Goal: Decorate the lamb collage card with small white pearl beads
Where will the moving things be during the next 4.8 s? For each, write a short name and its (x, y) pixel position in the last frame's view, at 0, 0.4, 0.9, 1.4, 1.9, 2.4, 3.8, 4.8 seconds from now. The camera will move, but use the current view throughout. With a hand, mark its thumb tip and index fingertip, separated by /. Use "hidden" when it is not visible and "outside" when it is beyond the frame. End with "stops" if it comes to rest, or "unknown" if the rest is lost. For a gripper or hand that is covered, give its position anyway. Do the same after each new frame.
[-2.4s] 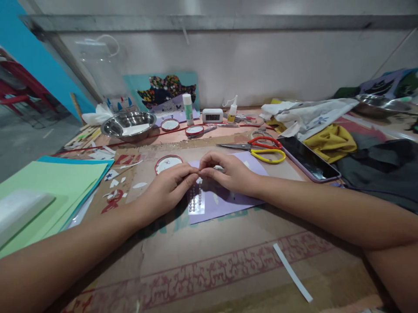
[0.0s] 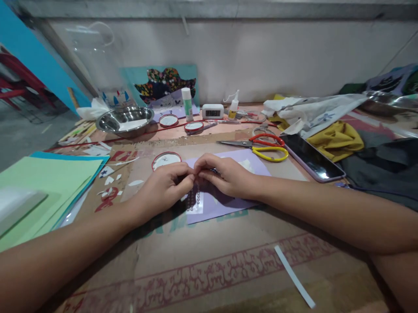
left hand: (191, 177)/(188, 189) (192, 177)/(186, 189) (194, 176)/(194, 185) (194, 175)/(198, 183) (192, 178)/(194, 186) (197, 177)/(198, 182) (195, 172)/(198, 174) (193, 171)/(196, 178)

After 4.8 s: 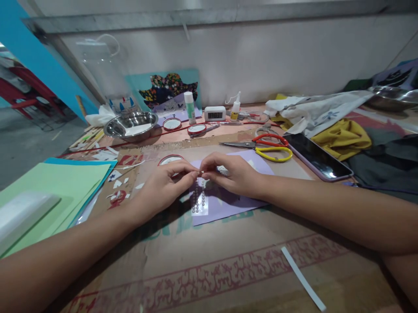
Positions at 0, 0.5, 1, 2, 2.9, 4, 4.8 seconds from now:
clear sheet of white pearl beads: (200, 197) (200, 198) (198, 208) (199, 195) (199, 195) (203, 199) (203, 199)
left hand: (198, 172)/(201, 179) (203, 171)/(199, 178) (202, 172)/(201, 178) (196, 169)/(196, 168) (189, 167)/(186, 168) (198, 180)/(198, 182) (199, 180)/(198, 181)

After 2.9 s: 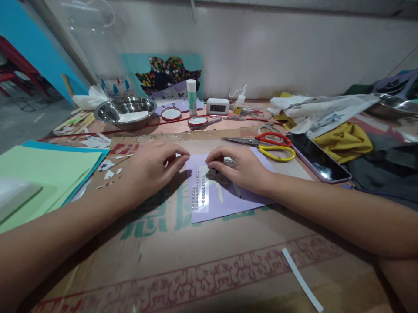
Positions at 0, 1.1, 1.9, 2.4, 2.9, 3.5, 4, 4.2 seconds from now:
left hand: (190, 161)/(186, 162) (199, 176)/(197, 178) (200, 176)/(198, 177) (198, 175)/(198, 177) (187, 156)/(180, 166) (186, 158)/(190, 155) (146, 135)/(148, 130) (151, 135)/(156, 116)
right hand: (209, 163)/(207, 164) (204, 176)/(203, 179) (205, 177)/(204, 180) (217, 169)/(208, 175) (214, 172)/(207, 179) (212, 161)/(202, 161) stops

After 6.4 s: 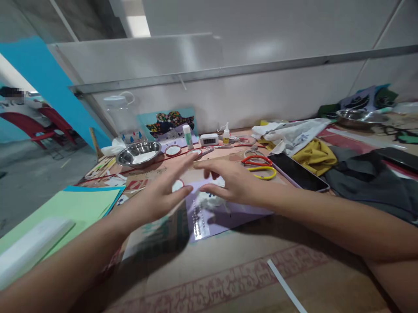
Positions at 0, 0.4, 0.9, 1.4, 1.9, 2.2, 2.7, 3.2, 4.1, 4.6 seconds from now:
clear sheet of white pearl beads: (200, 222) (200, 222) (196, 220) (196, 198) (211, 172) (207, 168) (206, 170) (207, 169) (206, 171) (214, 154)
left hand: (192, 184)/(199, 154) (196, 189)/(206, 180) (196, 212)/(202, 212) (192, 183)/(198, 184) (204, 204)/(207, 199) (206, 210)/(205, 209) (193, 193)/(204, 189) (200, 196)/(207, 194) (201, 196)/(201, 199) (241, 195)/(234, 204)
right hand: (200, 190)/(195, 173) (210, 166)/(204, 168) (211, 172)/(204, 174) (201, 192)/(200, 195) (213, 161)/(215, 167) (208, 165)/(212, 171) (209, 167)/(211, 172) (210, 165)/(212, 171) (209, 167)/(211, 172) (216, 155)/(217, 161)

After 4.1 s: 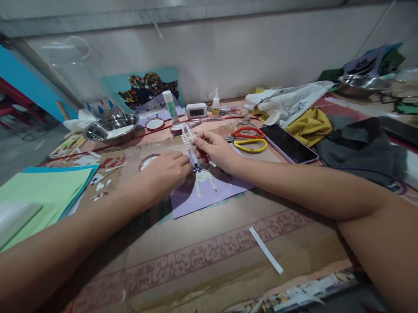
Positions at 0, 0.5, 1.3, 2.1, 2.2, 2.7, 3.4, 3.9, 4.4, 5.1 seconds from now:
clear sheet of white pearl beads: (189, 143) (197, 121) (191, 127) (187, 137) (184, 135) (185, 140) (181, 142) (169, 158) (173, 156) (182, 161)
left hand: (185, 172)/(186, 175) (227, 168)/(220, 177) (127, 151)/(123, 145) (135, 146)/(128, 154) (141, 145)/(139, 136) (162, 171)/(162, 149) (157, 156)/(155, 147) (175, 158)/(169, 157) (175, 162)/(178, 156) (178, 166)/(180, 165)
right hand: (193, 140)/(195, 145) (199, 123)/(202, 131) (194, 131)/(198, 138) (192, 138)/(195, 144) (191, 138)/(194, 144) (190, 141)/(194, 147) (188, 144)/(193, 150) (180, 168)/(178, 169) (182, 163)/(181, 166) (182, 168)/(180, 174)

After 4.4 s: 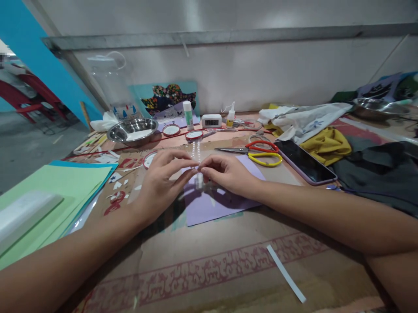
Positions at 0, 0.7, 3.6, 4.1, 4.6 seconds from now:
clear sheet of white pearl beads: (197, 163) (204, 169) (202, 168) (199, 169) (198, 169)
scissors with red and yellow handles: (251, 152) (251, 152) (271, 140) (277, 139) hidden
left hand: (195, 169)/(198, 164) (198, 173)/(199, 172) (194, 169)/(196, 167) stops
right hand: (201, 170)/(199, 173) (201, 176)/(198, 181) (238, 141)/(233, 143) (241, 142)/(239, 144) (236, 143)/(234, 141)

